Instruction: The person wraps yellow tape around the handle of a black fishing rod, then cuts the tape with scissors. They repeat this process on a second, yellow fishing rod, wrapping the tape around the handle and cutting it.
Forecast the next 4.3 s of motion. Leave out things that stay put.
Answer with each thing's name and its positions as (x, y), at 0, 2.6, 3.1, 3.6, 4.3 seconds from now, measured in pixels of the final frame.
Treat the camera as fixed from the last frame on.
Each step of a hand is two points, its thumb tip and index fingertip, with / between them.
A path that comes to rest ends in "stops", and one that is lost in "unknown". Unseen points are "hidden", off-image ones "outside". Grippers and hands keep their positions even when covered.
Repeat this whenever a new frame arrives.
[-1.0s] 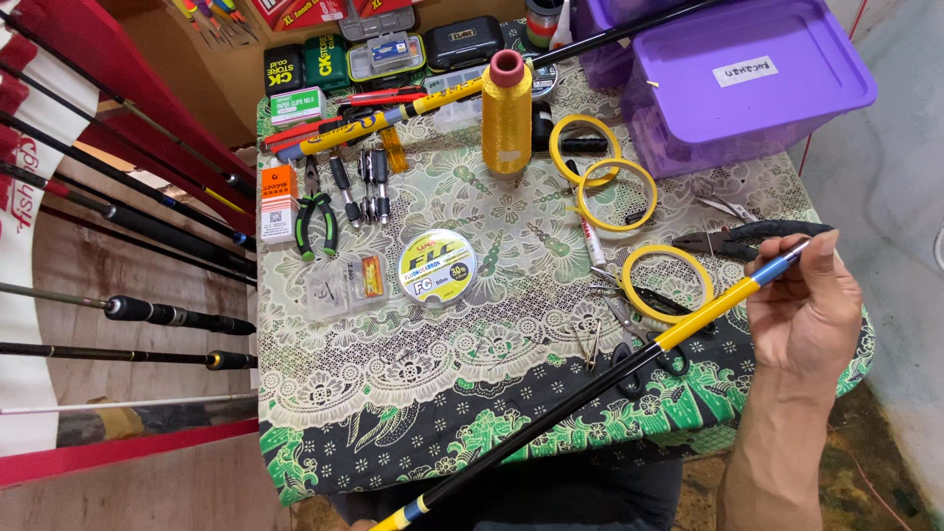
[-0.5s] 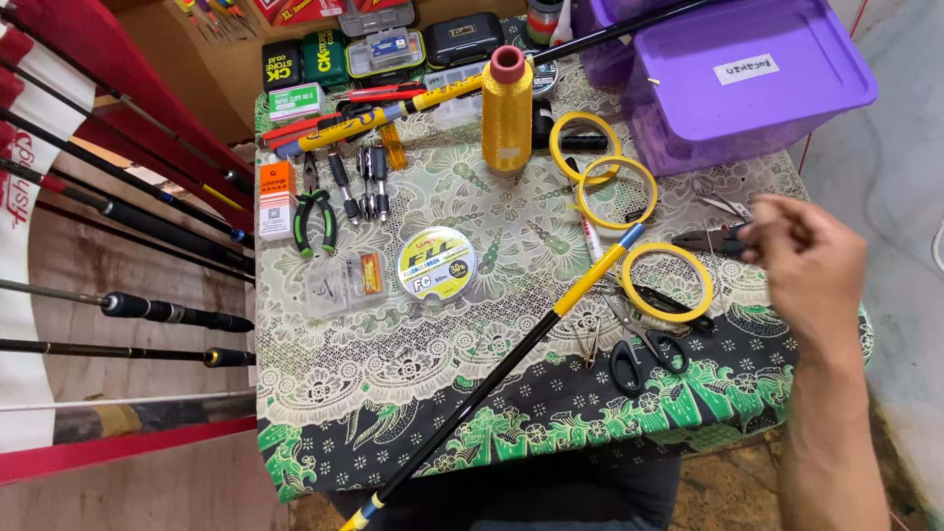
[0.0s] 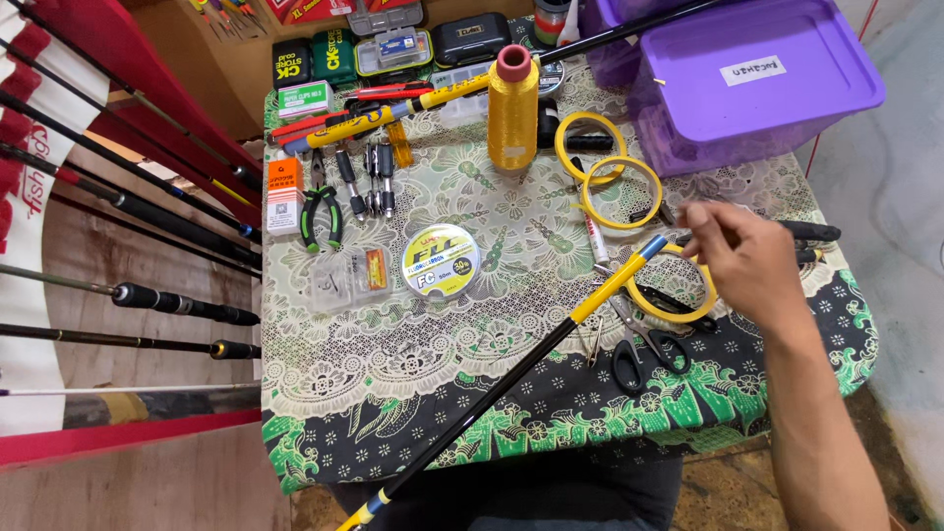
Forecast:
yellow and black telescopic fishing rod: (494, 391) (432, 406) (448, 406) (570, 362) (565, 372)
right hand: (689, 222)/(679, 223) (680, 279)/(683, 260) (715, 272)/(703, 271) (903, 254)/(898, 254) (885, 250)/(870, 249)

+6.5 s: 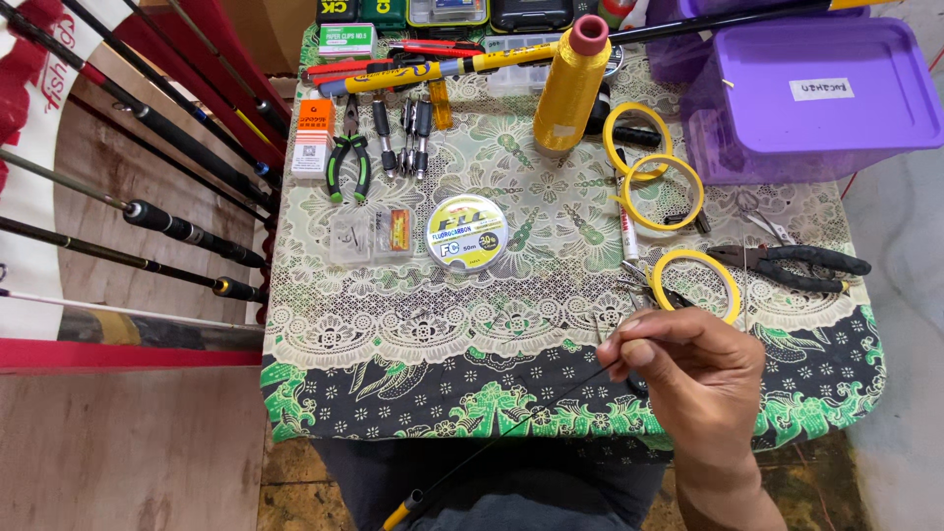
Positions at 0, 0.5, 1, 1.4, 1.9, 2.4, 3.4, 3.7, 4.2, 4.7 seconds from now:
yellow and black telescopic fishing rod: (409, 504) (411, 510) (427, 514) (563, 392) outside outside (409, 526) stops
right hand: (632, 355)/(630, 344) (637, 349)/(632, 337) (634, 329)/(652, 318) (630, 393)/(645, 382) (616, 412)/(620, 414) (599, 383)/(592, 376) (573, 368)/(605, 356) (580, 362)/(611, 353) (571, 371)/(594, 353) (561, 372)/(586, 350)

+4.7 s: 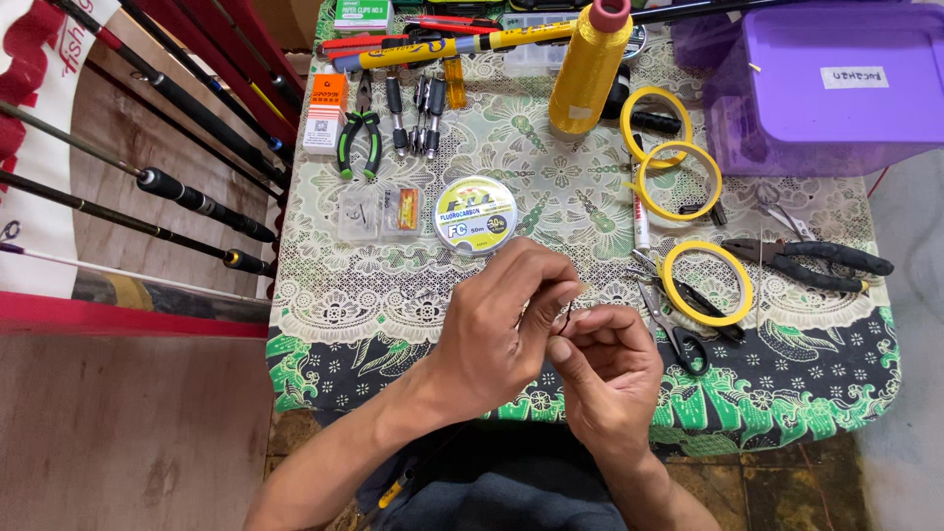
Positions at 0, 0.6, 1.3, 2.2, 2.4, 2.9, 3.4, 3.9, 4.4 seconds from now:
yellow and black telescopic fishing rod: (394, 490) (394, 490) (389, 488) (379, 481) (376, 477) (402, 426) (571, 333) (604, 315) (595, 323)
left hand: (567, 289)/(570, 295) (567, 324)/(561, 280) (389, 519)/(370, 496) (388, 499)/(391, 497) (384, 492)/(389, 489) (402, 457)/(414, 441) (561, 376)/(566, 394) (605, 340)/(589, 375) (595, 350)/(591, 355)
right hand: (557, 353)/(585, 333) (562, 351)/(581, 314) (564, 339)/(566, 326) (411, 456)/(409, 446) (416, 462)/(409, 441) (503, 407)/(498, 392) (597, 365)/(579, 331) (648, 287)/(605, 317) (628, 295)/(595, 311)

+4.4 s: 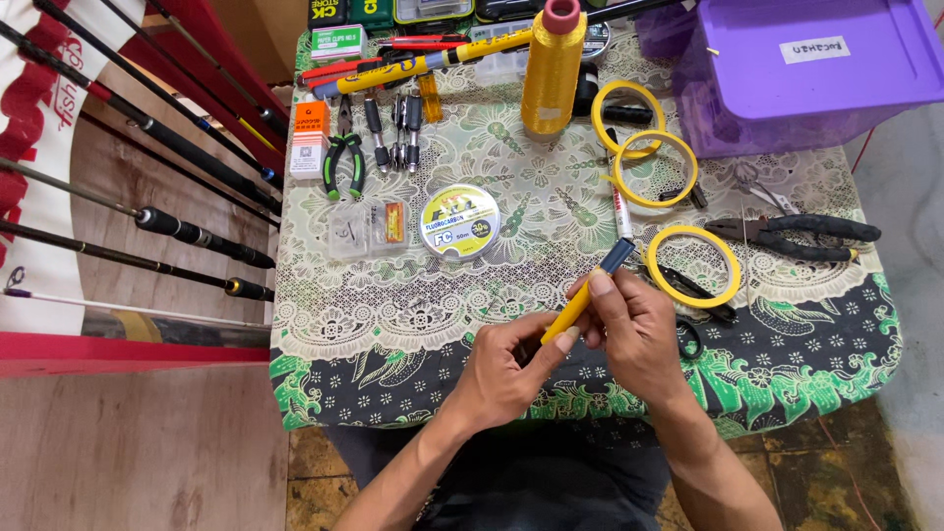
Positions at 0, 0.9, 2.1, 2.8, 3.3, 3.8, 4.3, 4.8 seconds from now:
yellow and black telescopic fishing rod: (569, 313) (540, 301) (511, 302) (509, 299) (507, 294) (510, 308) (529, 285) (535, 272)
roll of yellow tape: (693, 265) (693, 263) (607, 312) (586, 297) (584, 286) (574, 283) (575, 283) (591, 284)
left hand: (569, 338)/(568, 344) (553, 314)/(557, 295) (532, 303)/(529, 273) (533, 295)/(526, 261) (538, 290)/(524, 246) (534, 300)/(532, 263) (534, 299)/(535, 264) (539, 293)/(530, 260)
right hand: (600, 282)/(572, 301) (655, 299)/(677, 285) (650, 296)/(628, 293) (592, 292)/(581, 285) (566, 275)/(571, 284) (567, 276)/(571, 285) (566, 275)/(571, 286) (563, 276)/(565, 281)

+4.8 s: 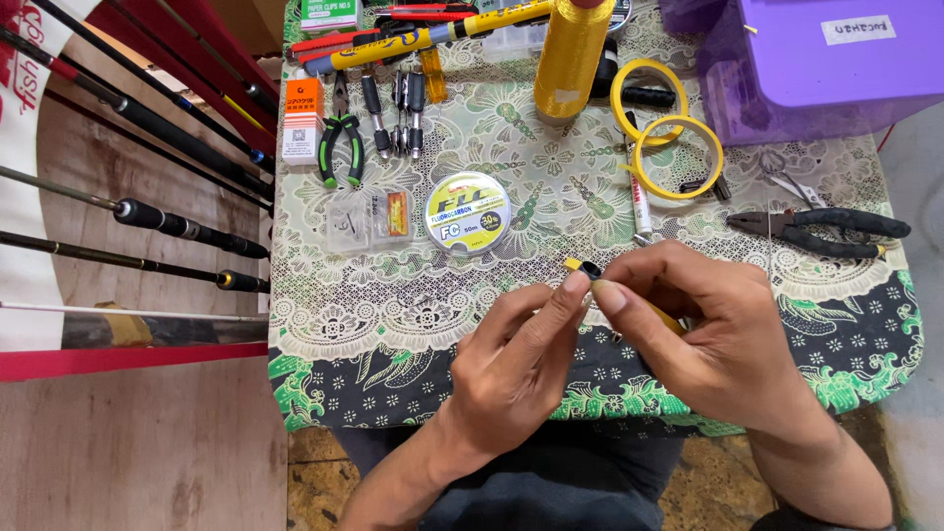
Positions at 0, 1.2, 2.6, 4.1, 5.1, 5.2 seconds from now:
yellow and black telescopic fishing rod: (575, 295) (535, 337) (572, 340) (529, 323) stops
roll of yellow tape: (627, 299) (684, 280) (661, 312) (596, 320) (586, 318) (587, 325)
black cutter knife: (701, 276) (701, 276) (701, 276) (701, 276) (728, 273) (706, 264)
left hand: (576, 315)/(574, 285) (572, 336)/(559, 287) (585, 368)/(590, 354) (573, 330)/(571, 326) stops
right hand: (606, 298)/(606, 302) (655, 296)/(702, 359) (630, 337)/(674, 390) (685, 345)/(685, 319) (715, 296)/(702, 261) (708, 294)/(686, 260)

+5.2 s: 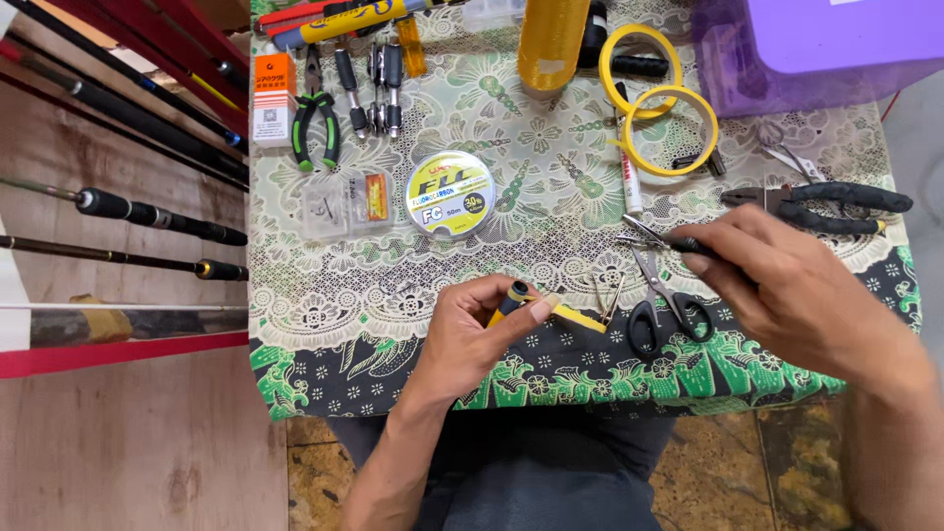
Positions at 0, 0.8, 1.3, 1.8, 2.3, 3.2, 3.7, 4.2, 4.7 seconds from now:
yellow and black telescopic fishing rod: (504, 308) (514, 326) (520, 330) (510, 317) (509, 319) (520, 343) (494, 424) (498, 439) (493, 448)
roll of yellow tape: (568, 313) (574, 330) (574, 337) (574, 324) (561, 331) (644, 280) (613, 306) (576, 335) (566, 338)
black cutter knife: (693, 246) (563, 302) (641, 288) (687, 279) (705, 284) stops
left hand: (549, 313)/(545, 317) (564, 336)/(546, 352) (571, 341)/(538, 362) (562, 332)/(559, 334) (561, 333)/(556, 319) (527, 322)/(549, 327) (545, 348)/(552, 368) (525, 377)/(532, 388) (519, 386)/(532, 389)
right hand: (695, 278)/(673, 242) (562, 315)/(640, 317) (571, 314)/(633, 322) (665, 308)/(677, 267) (588, 360)/(553, 352) (672, 322)/(653, 331) (564, 346)/(600, 358) (539, 369)/(574, 386) (529, 379)/(536, 371)

